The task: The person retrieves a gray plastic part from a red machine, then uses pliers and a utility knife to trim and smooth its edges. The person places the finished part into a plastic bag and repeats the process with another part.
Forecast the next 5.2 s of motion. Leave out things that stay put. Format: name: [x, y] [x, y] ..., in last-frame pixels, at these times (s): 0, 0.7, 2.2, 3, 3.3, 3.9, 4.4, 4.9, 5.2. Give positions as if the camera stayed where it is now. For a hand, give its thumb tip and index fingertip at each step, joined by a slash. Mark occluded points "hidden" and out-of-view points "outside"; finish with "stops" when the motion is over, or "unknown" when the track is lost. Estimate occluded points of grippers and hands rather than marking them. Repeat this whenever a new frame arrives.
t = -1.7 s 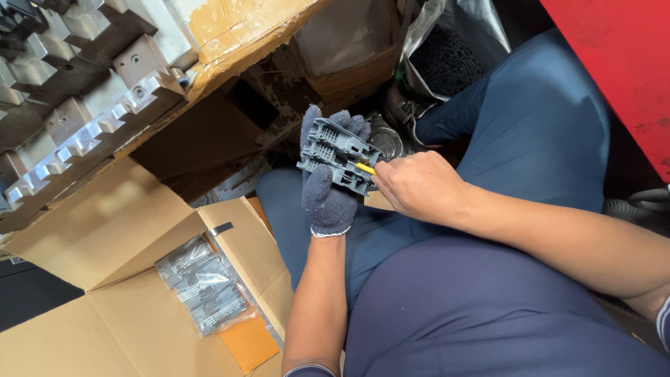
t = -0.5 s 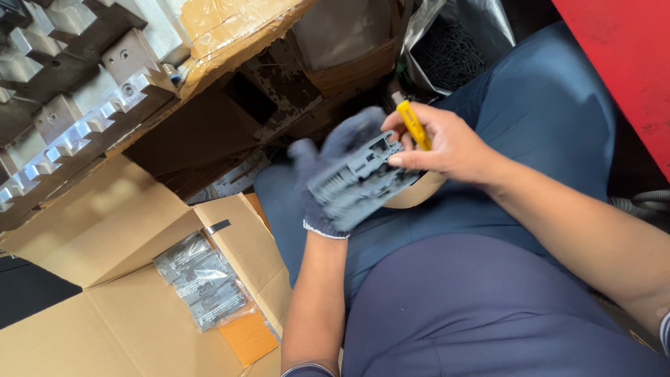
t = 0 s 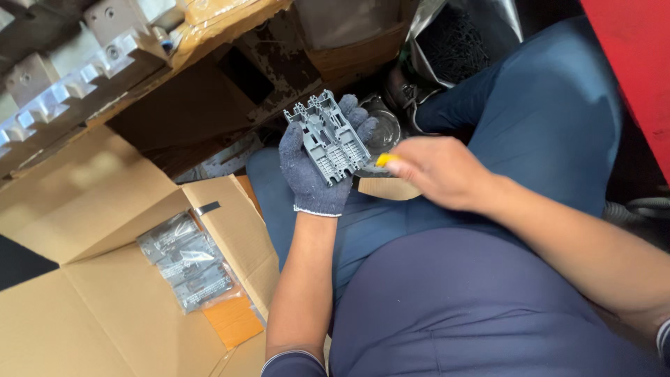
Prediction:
yellow utility knife: [387, 160] [375, 173] [378, 149] [378, 165] [377, 165] [407, 140] [404, 140] [362, 154] [357, 165]
left hand: [294, 127]/[329, 95] [299, 130]/[326, 97] [288, 133]/[312, 98] [283, 138]/[312, 103] [285, 139]/[314, 105] [279, 152]/[307, 93] [285, 162]/[317, 102] [325, 161]/[326, 116] [313, 163]/[331, 108]
right hand: [394, 158]/[393, 155] [377, 180]/[381, 174] [385, 154]/[370, 137] [380, 171]/[370, 158] [379, 171]/[370, 157] [394, 152]/[384, 144] [403, 154]/[383, 128] [364, 169]/[384, 169] [365, 180]/[385, 176]

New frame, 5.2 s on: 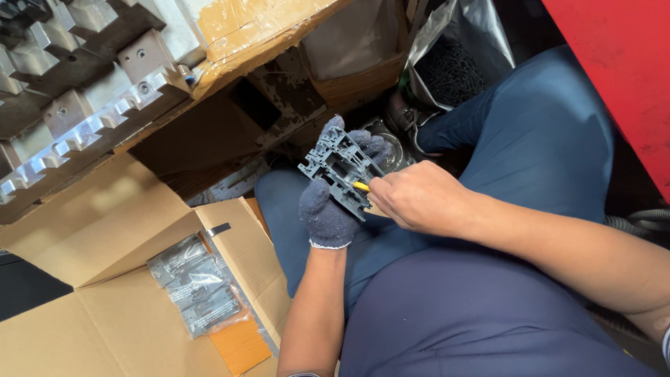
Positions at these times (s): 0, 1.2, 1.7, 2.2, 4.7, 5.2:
gray plastic housing: [341, 170] [312, 186] [135, 159] [48, 146] hidden hidden
yellow utility knife: [363, 186] [414, 119] [405, 128] [405, 130] hidden hidden
left hand: [322, 185]/[337, 134] [343, 155]/[309, 110] unknown
right hand: [371, 200]/[390, 196] [404, 125]/[392, 117] [399, 138]/[397, 117] [403, 141]/[395, 119] [383, 19]/[380, 20] [352, 34]/[357, 32]

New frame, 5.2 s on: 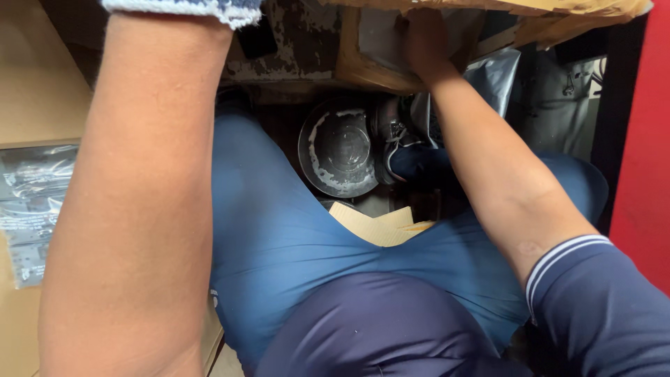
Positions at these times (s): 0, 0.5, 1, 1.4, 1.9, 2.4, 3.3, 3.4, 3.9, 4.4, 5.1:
gray plastic housing: hidden outside [448, 254] [356, 145] [333, 143] [329, 137] [384, 210] [368, 182] [366, 172] [371, 189] [376, 176]
clear printed plastic bag: hidden [476, 109] [427, 205] [402, 158] [374, 155] [404, 140] [449, 115] [463, 108] [453, 112] [433, 145] [391, 149]
right hand: [398, 12]/[403, 14] [476, 98]/[461, 87] [402, 210]/[380, 189] [448, 157]/[394, 162] [381, 164]/[370, 161] [425, 134]/[401, 141] [464, 125]/[438, 123] [458, 130]/[434, 128] [431, 139]/[398, 140] [419, 165]/[382, 159] [400, 165]/[411, 167]

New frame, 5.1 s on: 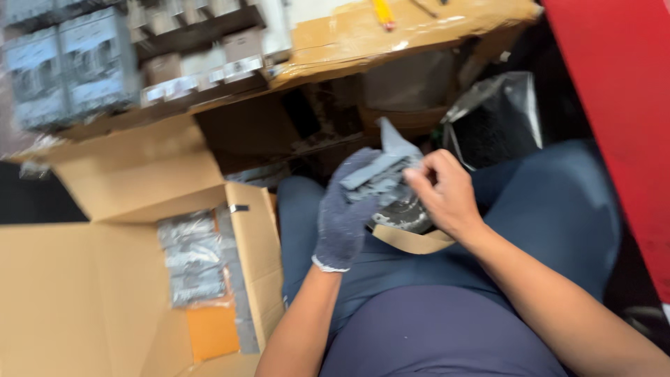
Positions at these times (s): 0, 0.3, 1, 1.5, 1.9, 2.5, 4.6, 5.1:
gray plastic housing: [379, 176] [381, 177] [404, 184] [413, 189] [420, 194] [320, 183] hidden hidden
clear printed plastic bag: [392, 159] [401, 158] [407, 172] [409, 204] [421, 195] [320, 182] hidden hidden
left hand: [375, 200]/[367, 153] [378, 193]/[363, 152] [385, 195]/[376, 171] [420, 206]/[415, 180] [396, 168]/[392, 145] [319, 221]/[303, 203] unknown
right hand: [409, 173]/[421, 174] [412, 178]/[420, 183] [424, 168]/[432, 177] [420, 197]/[425, 191] [441, 171]/[396, 187] [390, 231]/[385, 198] [397, 92]/[405, 91] [446, 98]/[442, 95]

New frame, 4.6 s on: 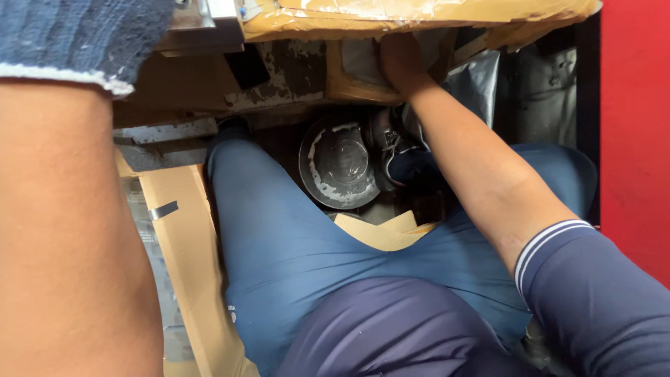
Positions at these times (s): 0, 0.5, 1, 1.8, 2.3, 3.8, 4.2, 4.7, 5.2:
gray plastic housing: hidden hidden hidden hidden hidden [351, 200] [350, 194] [347, 183] [366, 180]
clear printed plastic bag: hidden [435, 78] [387, 183] [388, 152] [379, 155] [415, 115] [375, 133] [379, 145] [364, 171]
right hand: [366, 41]/[375, 41] [433, 69]/[430, 64] [371, 186]/[356, 188] [410, 142]/[390, 148] [403, 138]/[379, 148] [426, 142]/[401, 151] [389, 153]/[367, 185] [382, 182]/[394, 183] [398, 179]/[410, 187]

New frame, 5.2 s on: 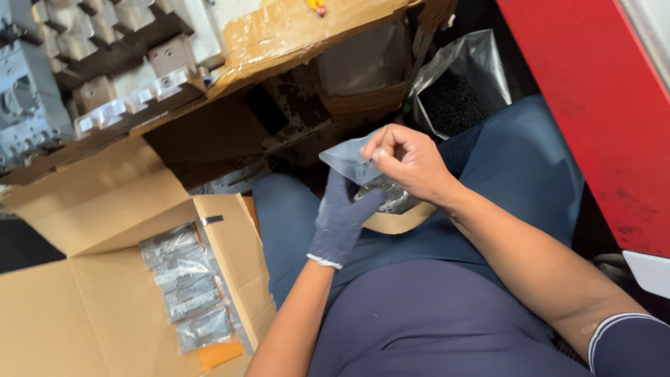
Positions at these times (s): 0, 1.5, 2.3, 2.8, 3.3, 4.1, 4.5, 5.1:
gray plastic housing: [358, 168] [190, 286] [224, 348] [231, 347] hidden hidden hidden hidden
clear printed plastic bag: [354, 160] [190, 286] [224, 348] [231, 347] hidden hidden hidden hidden
red sliding machine door with window: [605, 110] hidden hidden hidden outside outside outside outside
left hand: [380, 192]/[357, 159] [168, 303]/[163, 299] [210, 355]/[203, 356] [198, 355]/[198, 357] [284, 149]/[278, 136] outside outside outside
right hand: [376, 157]/[387, 161] [357, 185]/[353, 159] [412, 157]/[405, 142] unknown

